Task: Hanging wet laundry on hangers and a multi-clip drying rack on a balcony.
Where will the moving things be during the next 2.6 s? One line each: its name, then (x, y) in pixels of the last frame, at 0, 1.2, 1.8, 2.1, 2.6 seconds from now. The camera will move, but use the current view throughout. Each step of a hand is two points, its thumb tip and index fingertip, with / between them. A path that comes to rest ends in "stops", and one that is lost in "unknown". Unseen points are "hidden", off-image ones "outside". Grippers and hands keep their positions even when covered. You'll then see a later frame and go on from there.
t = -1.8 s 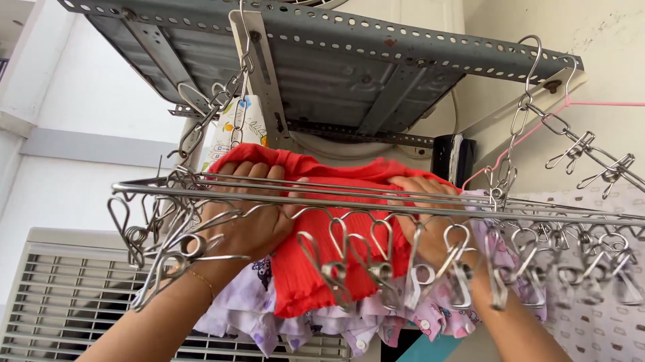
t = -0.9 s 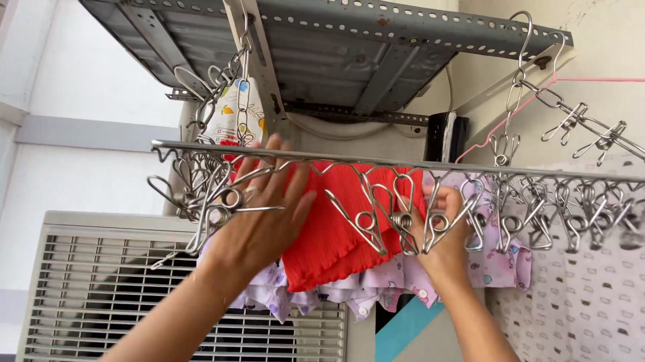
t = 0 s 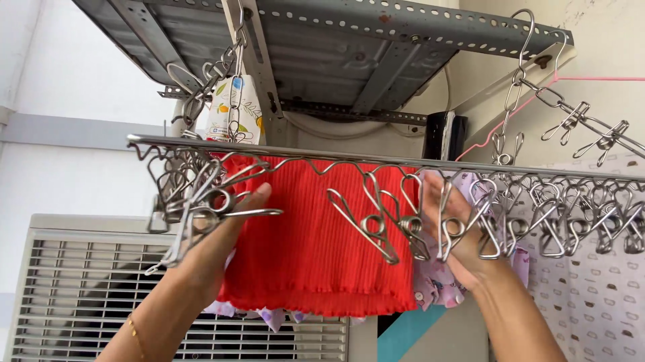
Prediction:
red ribbed top: (317, 236) (280, 217) (305, 223) hidden hidden
left hand: (254, 202)/(250, 203) (199, 200)/(190, 201) (259, 315)/(223, 297) outside unknown
right hand: (434, 203)/(418, 189) (370, 196)/(367, 185) outside outside unknown

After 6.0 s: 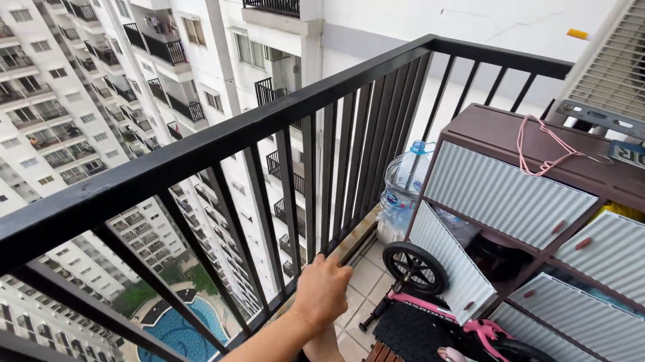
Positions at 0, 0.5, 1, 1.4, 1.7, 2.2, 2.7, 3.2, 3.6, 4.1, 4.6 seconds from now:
black T-shirt: hidden (308, 292) (292, 215) (333, 232) (341, 273) (346, 260) (333, 218) (324, 234) (309, 216) (287, 197) (281, 217)
left hand: (339, 297)/(341, 285) (337, 244)/(332, 218) (250, 212)/(297, 148) (352, 164)/(347, 166) (380, 199)/(368, 193) (363, 191)/(348, 175) (367, 256)/(355, 244) (357, 233)/(350, 225) (356, 211)/(349, 206) (355, 213)/(327, 216) (330, 236)/(305, 221)
right hand: (278, 337)/(283, 318) (291, 290)/(305, 280) unknown

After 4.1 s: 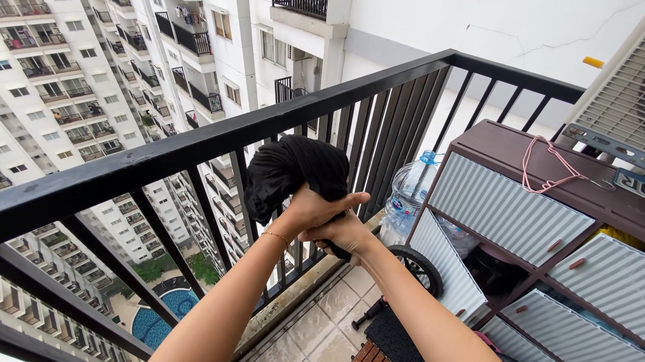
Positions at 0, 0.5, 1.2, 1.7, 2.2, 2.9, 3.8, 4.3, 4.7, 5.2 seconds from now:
black T-shirt: (302, 186) (291, 205) (365, 227) (509, 292) (573, 280) (539, 270) (501, 233) (467, 218) (445, 209) (422, 199)
pink wire hanger: (547, 166) (547, 166) (547, 166) (547, 166) (547, 166) (547, 166) (547, 166) (530, 166) (523, 172) (513, 169)
pink wire hanger: (547, 166) (547, 166) (547, 166) (547, 166) (547, 166) (547, 166) (547, 166) (527, 167) (520, 173) (508, 171)
left hand: (364, 206)/(337, 207) (336, 227)/(313, 212) (376, 295)/(383, 227) (506, 308)/(479, 276) (602, 204)/(603, 233) (495, 195)/(491, 197) (493, 204)/(483, 210) unknown
right hand: (301, 245)/(305, 237) (298, 247)/(306, 237) (389, 239)/(392, 217) (534, 274)/(506, 268) (613, 315)/(616, 311) (634, 232)/(616, 250) (544, 206)/(541, 212) (528, 175)/(533, 182) (528, 182)/(539, 184) (544, 169)/(536, 170)

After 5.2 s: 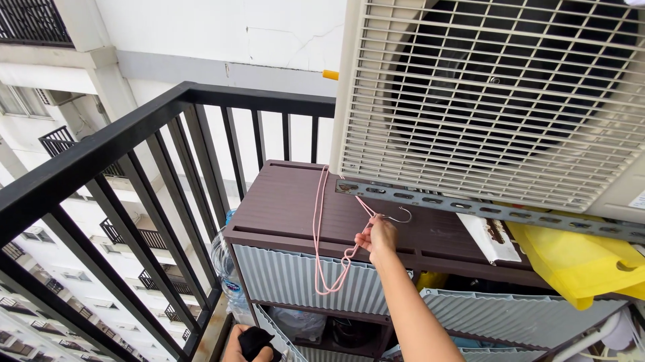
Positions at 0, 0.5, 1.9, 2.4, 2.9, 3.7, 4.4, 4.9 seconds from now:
black T-shirt: (256, 344) (307, 357) (298, 355) outside outside outside outside outside
pink wire hanger: (345, 231) (345, 233) hidden hidden outside outside outside outside
pink wire hanger: (343, 231) (341, 231) (339, 217) (354, 221) stops
left hand: (271, 343)/(255, 332) (343, 293)/(331, 286) (319, 250)/(304, 255) (342, 360)/(335, 332) outside outside outside outside
right hand: (374, 219)/(368, 223) (362, 255)/(361, 254) unknown

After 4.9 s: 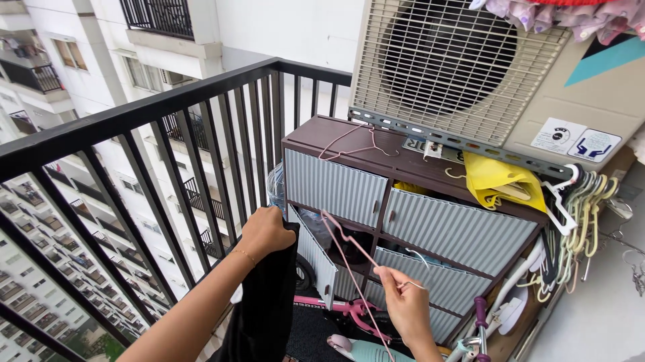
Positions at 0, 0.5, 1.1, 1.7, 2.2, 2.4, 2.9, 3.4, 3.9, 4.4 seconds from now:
black T-shirt: (264, 302) (275, 268) (275, 294) (325, 287) (312, 273) (313, 287) (325, 273) (375, 253) (310, 273) (331, 282)
pink wire hanger: (363, 282) (368, 162) (323, 283) (339, 198) (381, 202) (347, 197) (329, 182) (323, 185) (365, 178) (379, 193)
left hand: (283, 230)/(275, 225) (281, 178)/(268, 184) (248, 202)/(236, 205) (237, 235)/(235, 189) (207, 172)/(213, 161) (287, 184)/(293, 160) (313, 173)/(311, 186) (311, 188)/(304, 206) (326, 169)/(328, 174) (253, 208)/(244, 183)
right hand: (377, 273)/(376, 275) (373, 253)/(345, 259) (342, 294)/(349, 311) (340, 187)/(350, 207) (412, 204)/(413, 224) (370, 192)/(368, 215) (404, 240)/(408, 231) (487, 137)/(492, 125) (394, 196)/(397, 164) (398, 173)/(389, 183)

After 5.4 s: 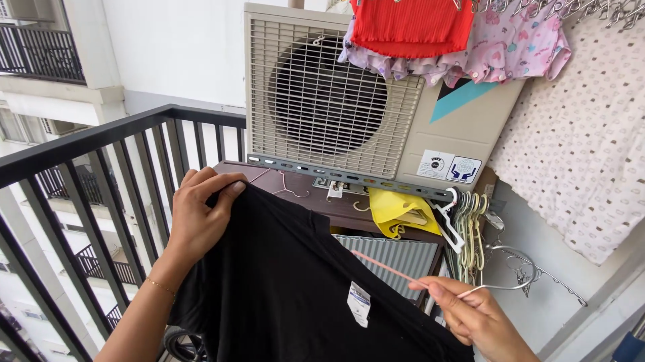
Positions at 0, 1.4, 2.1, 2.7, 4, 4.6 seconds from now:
black T-shirt: (297, 292) (315, 260) (415, 209) outside outside (618, 103)
pink wire hanger: (408, 282) (320, 214) (398, 119) outside outside (575, 15)
steel multi-clip drying rack: (534, 8) (534, 8) (534, 8) (434, 52) (472, 76) (479, 66)
left hand: (241, 185)/(244, 178) (315, 184)/(313, 185) (385, 131)/(378, 133) (514, 100)/(501, 61) (496, 63)/(500, 63) (505, 80)/(505, 61)
right hand: (442, 283)/(421, 283) (371, 221)/(367, 242) (539, 227)/(569, 223) outside outside (551, 123)/(569, 100)

